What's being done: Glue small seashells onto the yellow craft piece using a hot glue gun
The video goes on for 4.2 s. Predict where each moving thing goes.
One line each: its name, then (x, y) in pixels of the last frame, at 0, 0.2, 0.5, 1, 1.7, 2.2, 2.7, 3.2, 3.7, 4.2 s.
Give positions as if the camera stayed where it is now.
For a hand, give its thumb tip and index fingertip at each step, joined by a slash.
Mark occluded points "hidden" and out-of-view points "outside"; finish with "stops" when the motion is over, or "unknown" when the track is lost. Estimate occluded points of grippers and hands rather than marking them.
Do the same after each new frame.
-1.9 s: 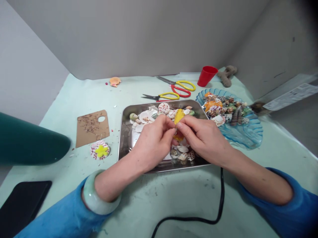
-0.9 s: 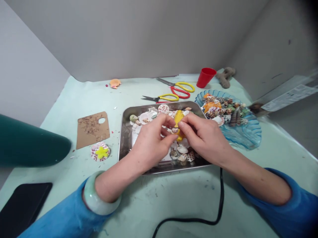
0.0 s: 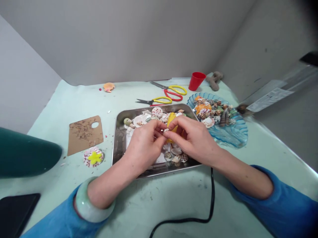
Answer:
small seashell craft piece: (164, 131) (167, 129) (173, 126) (227, 112) (219, 113) (222, 121) hidden hidden hidden hidden
left hand: (165, 136)/(167, 131) (166, 136)/(167, 130) (168, 136)/(168, 128) (170, 135)/(170, 132) (170, 136)/(172, 136) (169, 137)/(171, 139) (169, 137)/(170, 141) stops
right hand: (167, 134)/(172, 134) (169, 131)/(169, 130) (178, 129)/(175, 127) (233, 113)/(226, 110) (224, 116)/(218, 113) (230, 121)/(226, 121) (225, 125)/(222, 126) (223, 127)/(222, 128) (222, 116)/(220, 115) (216, 115)/(216, 117)

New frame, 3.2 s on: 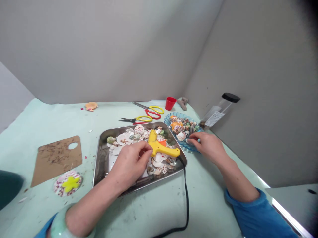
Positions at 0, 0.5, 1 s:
right hand: (192, 140)/(191, 140) (189, 131)/(188, 130) (185, 130)/(186, 132)

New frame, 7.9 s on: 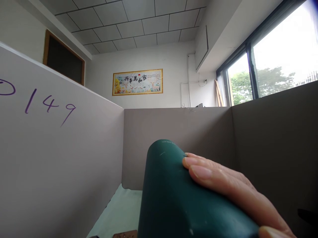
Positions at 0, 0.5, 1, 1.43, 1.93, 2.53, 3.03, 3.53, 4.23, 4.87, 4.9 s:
green thermos: hidden hidden (114, 221) outside outside stops
steel thermos lid with black rim: hidden hidden outside (83, 203) (80, 198) (86, 194) stops

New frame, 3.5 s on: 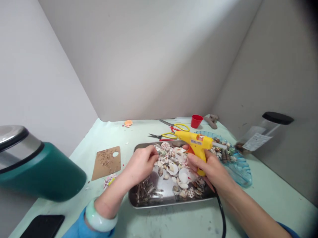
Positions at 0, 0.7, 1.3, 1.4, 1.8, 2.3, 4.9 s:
yellow hot glue gun: (196, 141) (181, 163) (185, 164) (185, 164) (179, 162) (199, 142) (191, 164)
left hand: (156, 156)/(156, 161) (162, 158)/(161, 155) (157, 152)/(155, 152) (156, 152)/(155, 152) (159, 152)/(156, 153) (158, 153)/(156, 154) (160, 156)/(158, 158)
right hand: (188, 155)/(184, 149) (185, 171)/(189, 164) (156, 173)/(157, 169) (156, 172)/(157, 170) (184, 170)/(185, 164) (195, 157)/(191, 148) (186, 178)/(178, 171)

